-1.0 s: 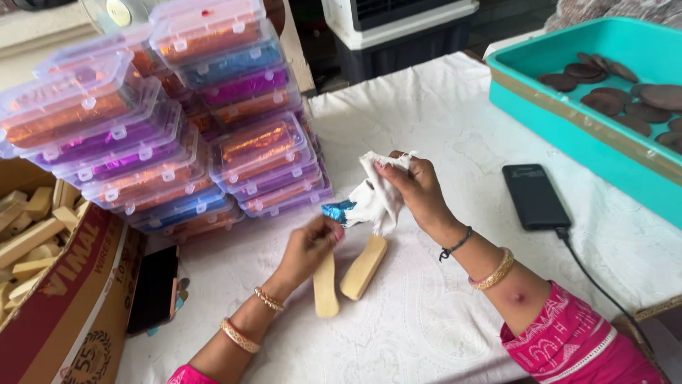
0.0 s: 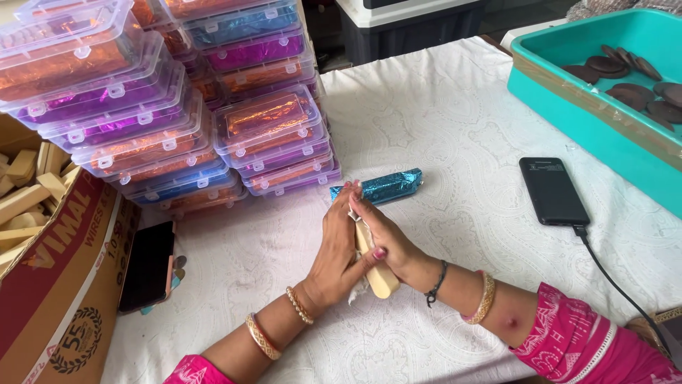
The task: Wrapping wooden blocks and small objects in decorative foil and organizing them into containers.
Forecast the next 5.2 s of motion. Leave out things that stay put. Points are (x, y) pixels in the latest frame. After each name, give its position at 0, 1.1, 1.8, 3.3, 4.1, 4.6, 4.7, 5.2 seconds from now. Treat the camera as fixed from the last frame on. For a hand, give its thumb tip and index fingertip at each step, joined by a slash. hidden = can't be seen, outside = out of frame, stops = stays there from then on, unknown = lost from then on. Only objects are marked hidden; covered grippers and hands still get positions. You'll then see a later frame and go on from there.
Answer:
white cloth: (357, 251) (375, 228) (358, 230) (443, 171) (431, 231) (430, 212) (425, 203) (429, 206)
pale wooden block: (375, 261) (316, 198) (277, 265) (277, 265) (256, 269) (295, 266) (314, 269) (361, 276)
pale wooden block: (370, 259) (370, 259) (351, 245) (374, 252) (369, 244) (371, 229) stops
left hand: (376, 245)/(356, 189) (268, 180)/(286, 178) (343, 236)/(335, 228) (323, 257)/(320, 239) (242, 277)/(271, 242) (286, 260)/(299, 240) (319, 258)/(329, 236) (355, 296)/(348, 271)
right hand: (358, 203)/(340, 198) (363, 212)/(358, 211) (367, 261)/(351, 221) (425, 134)/(439, 168) (398, 250)/(391, 233) (392, 213)/(387, 204) (389, 193)/(387, 191) (387, 191)/(397, 193)

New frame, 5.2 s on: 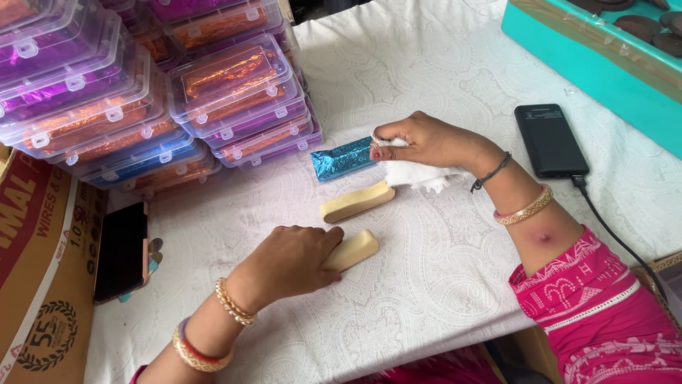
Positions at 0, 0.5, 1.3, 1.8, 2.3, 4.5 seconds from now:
white cloth: (418, 172) (427, 190) (320, 215) (375, 130) (357, 194) hidden
pale wooden block: (346, 253) (363, 214) (349, 199) (341, 191) (335, 200) (322, 212)
pale wooden block: (357, 202) (357, 202) hidden hidden (351, 208) (314, 198)
left hand: (343, 272)/(335, 247) (357, 231)/(343, 206) (353, 238)/(347, 214) (345, 206)/(341, 193) (334, 207)/(352, 193) unknown
right hand: (372, 158)/(384, 159) (378, 184)/(388, 181) (315, 202)/(312, 174) (364, 130)/(355, 123) (343, 169)/(325, 140) (394, 96)/(354, 116)

